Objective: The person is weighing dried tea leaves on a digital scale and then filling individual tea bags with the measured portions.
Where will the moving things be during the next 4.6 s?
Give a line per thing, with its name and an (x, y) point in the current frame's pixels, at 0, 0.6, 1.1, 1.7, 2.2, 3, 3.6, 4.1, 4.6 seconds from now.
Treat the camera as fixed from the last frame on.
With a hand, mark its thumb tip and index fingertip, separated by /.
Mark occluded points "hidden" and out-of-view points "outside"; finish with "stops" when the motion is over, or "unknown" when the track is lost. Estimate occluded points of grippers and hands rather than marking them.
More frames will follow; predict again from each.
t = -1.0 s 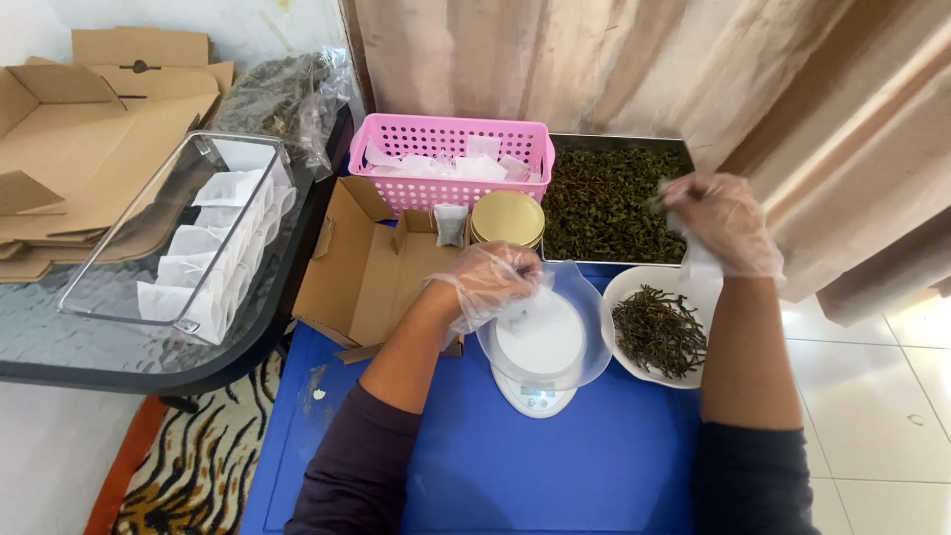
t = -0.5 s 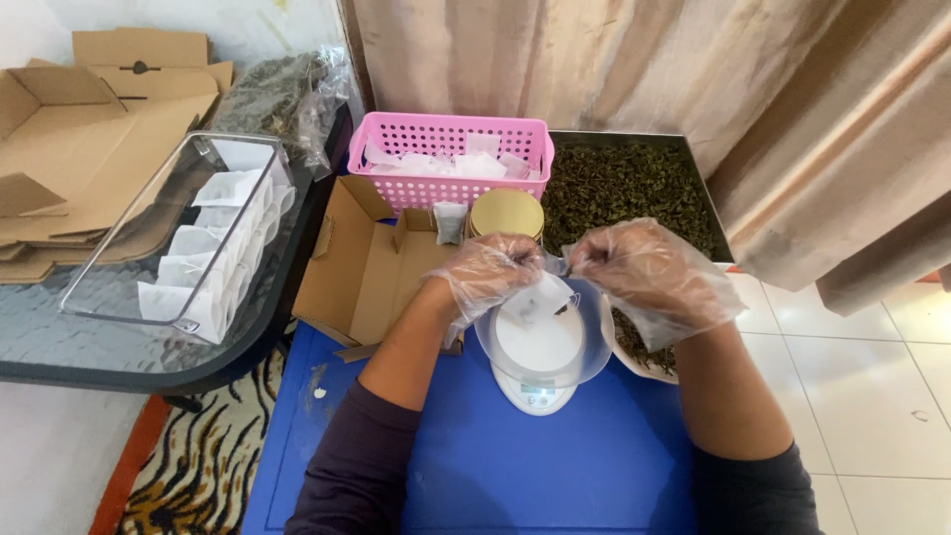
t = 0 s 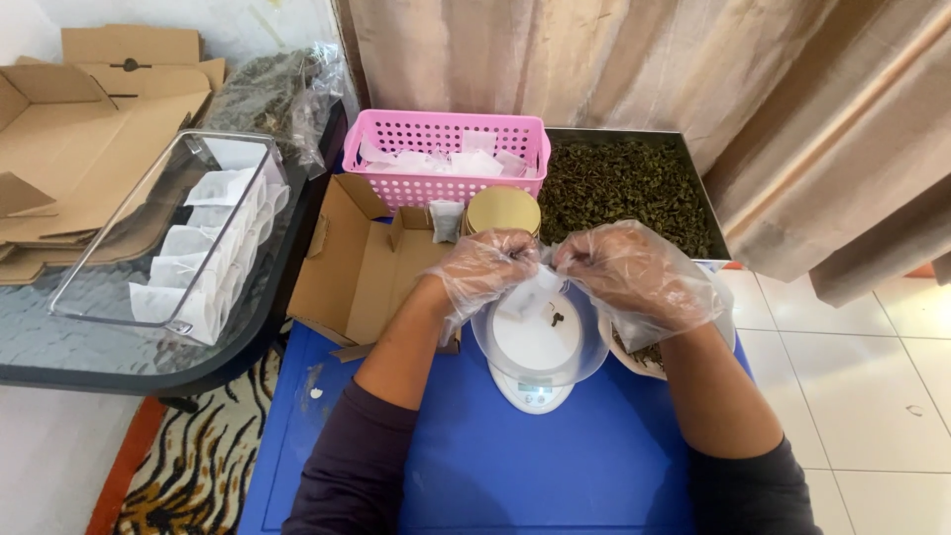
left hand: (537, 260)/(537, 265) (532, 261)/(529, 265) (517, 266)/(520, 267) (525, 269)/(530, 271) (513, 257)/(514, 262) (521, 260)/(522, 269) (530, 264)/(534, 268) (527, 273)/(533, 274) (531, 273)/(539, 269)
right hand: (572, 258)/(558, 259) (577, 279)/(571, 277) (567, 302)/(560, 309) (562, 278)/(565, 286) (581, 282)/(582, 283) (707, 243)/(706, 232) (561, 271)/(559, 263) (659, 194)/(655, 195) (644, 197)/(650, 193)

